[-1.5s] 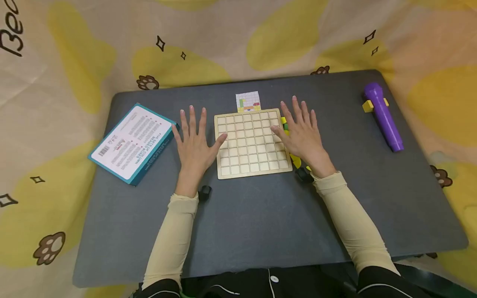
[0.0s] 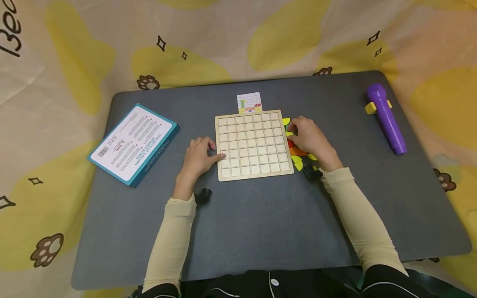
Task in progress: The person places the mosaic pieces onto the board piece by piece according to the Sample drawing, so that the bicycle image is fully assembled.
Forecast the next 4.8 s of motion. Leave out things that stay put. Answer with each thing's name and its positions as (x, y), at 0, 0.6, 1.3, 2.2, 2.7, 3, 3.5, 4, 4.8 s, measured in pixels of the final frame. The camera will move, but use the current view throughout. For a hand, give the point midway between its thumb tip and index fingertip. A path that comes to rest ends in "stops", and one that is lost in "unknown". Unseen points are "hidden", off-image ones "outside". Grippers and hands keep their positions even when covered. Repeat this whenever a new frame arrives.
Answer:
green square tile: (287, 127) (289, 127) (288, 122) (233, 132) stops
green square tile: hidden hidden (297, 135) (297, 135) (297, 135) (297, 135) (298, 135) (299, 135) (279, 127)
right hand: (286, 135) (286, 130) (286, 121) (230, 130) (229, 134) (235, 135) (275, 130) (296, 135) (278, 126)

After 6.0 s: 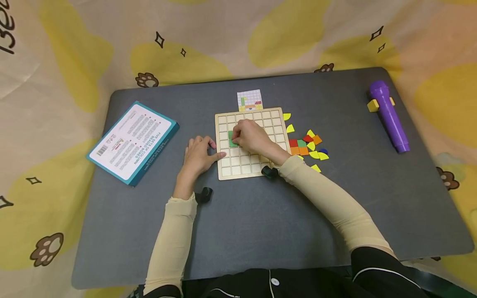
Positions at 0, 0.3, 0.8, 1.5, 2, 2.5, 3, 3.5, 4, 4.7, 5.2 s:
green square tile: (302, 143) (302, 143) (302, 143) (302, 143) (301, 144) (281, 137) (243, 144) (234, 152) stops
right hand: (230, 142) (237, 139) (263, 137) (302, 141) (300, 144) (279, 136) (241, 142) (230, 148) (236, 148) (281, 129) (288, 129)

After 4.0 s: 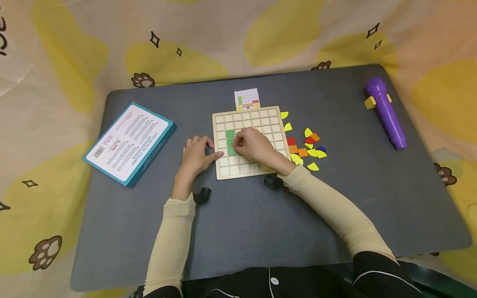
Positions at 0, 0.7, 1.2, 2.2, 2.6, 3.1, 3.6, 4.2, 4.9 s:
yellow quarter-circle tile: (288, 127) (288, 127) (288, 127) (250, 126) (241, 132) stops
right hand: (234, 148) (279, 128) (286, 127) (251, 123) (239, 131) (237, 132) (248, 125) (282, 113) (283, 115)

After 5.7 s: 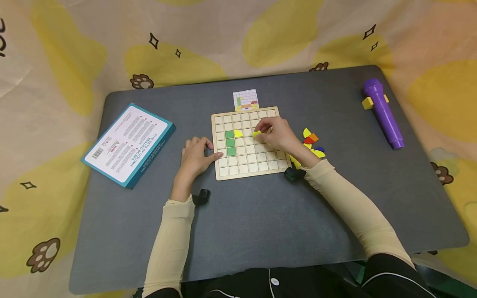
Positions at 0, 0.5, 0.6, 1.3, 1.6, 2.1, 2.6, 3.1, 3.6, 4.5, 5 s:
yellow quarter-circle tile: (256, 133) (231, 153) (227, 159) (223, 163) stops
yellow quarter-circle tile: (294, 158) (294, 158) (294, 158) (294, 158) (294, 158) (294, 158) (294, 158) (294, 158) (294, 158) (274, 153) (233, 159)
right hand: (254, 134) (226, 154) (223, 157) (220, 160) (234, 157) (276, 150) (289, 150) (289, 150) (288, 148) (272, 152) (231, 157)

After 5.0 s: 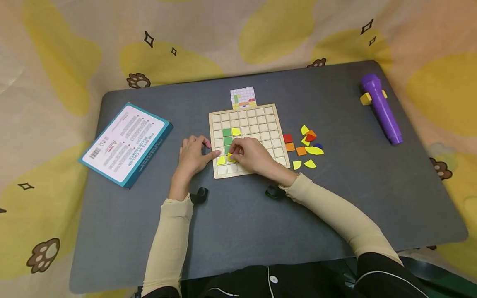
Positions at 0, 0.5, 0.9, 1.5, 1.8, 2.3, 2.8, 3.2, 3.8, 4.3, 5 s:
yellow quarter-circle tile: (297, 165) (297, 165) (297, 165) (296, 165) (292, 166) (245, 163) (220, 167) stops
yellow quarter-circle tile: (310, 164) (310, 164) (310, 164) (310, 164) (310, 164) (310, 164) (310, 164) (310, 164) (308, 164) (307, 164) (277, 158)
right hand: (229, 156) (233, 159) (264, 161) (294, 166) (291, 166) (243, 163) (219, 169) (222, 167) (275, 158) (304, 164) (273, 160)

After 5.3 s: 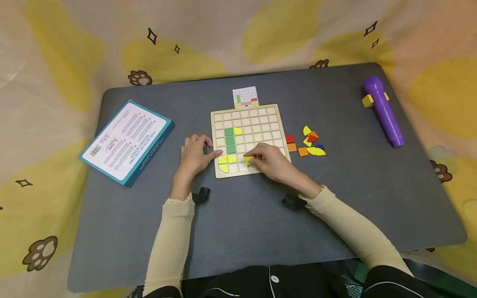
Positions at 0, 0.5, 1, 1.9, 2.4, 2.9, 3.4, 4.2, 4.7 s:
yellow quarter-circle tile: (249, 161) (233, 167) stops
orange square tile: (303, 151) (303, 151) (303, 151) (303, 151) (301, 151) (286, 149) (247, 156) (242, 157) (242, 157)
right hand: (245, 160) (230, 165) (234, 163) (305, 149) (301, 152) (283, 148) (244, 155) (246, 153) (289, 137)

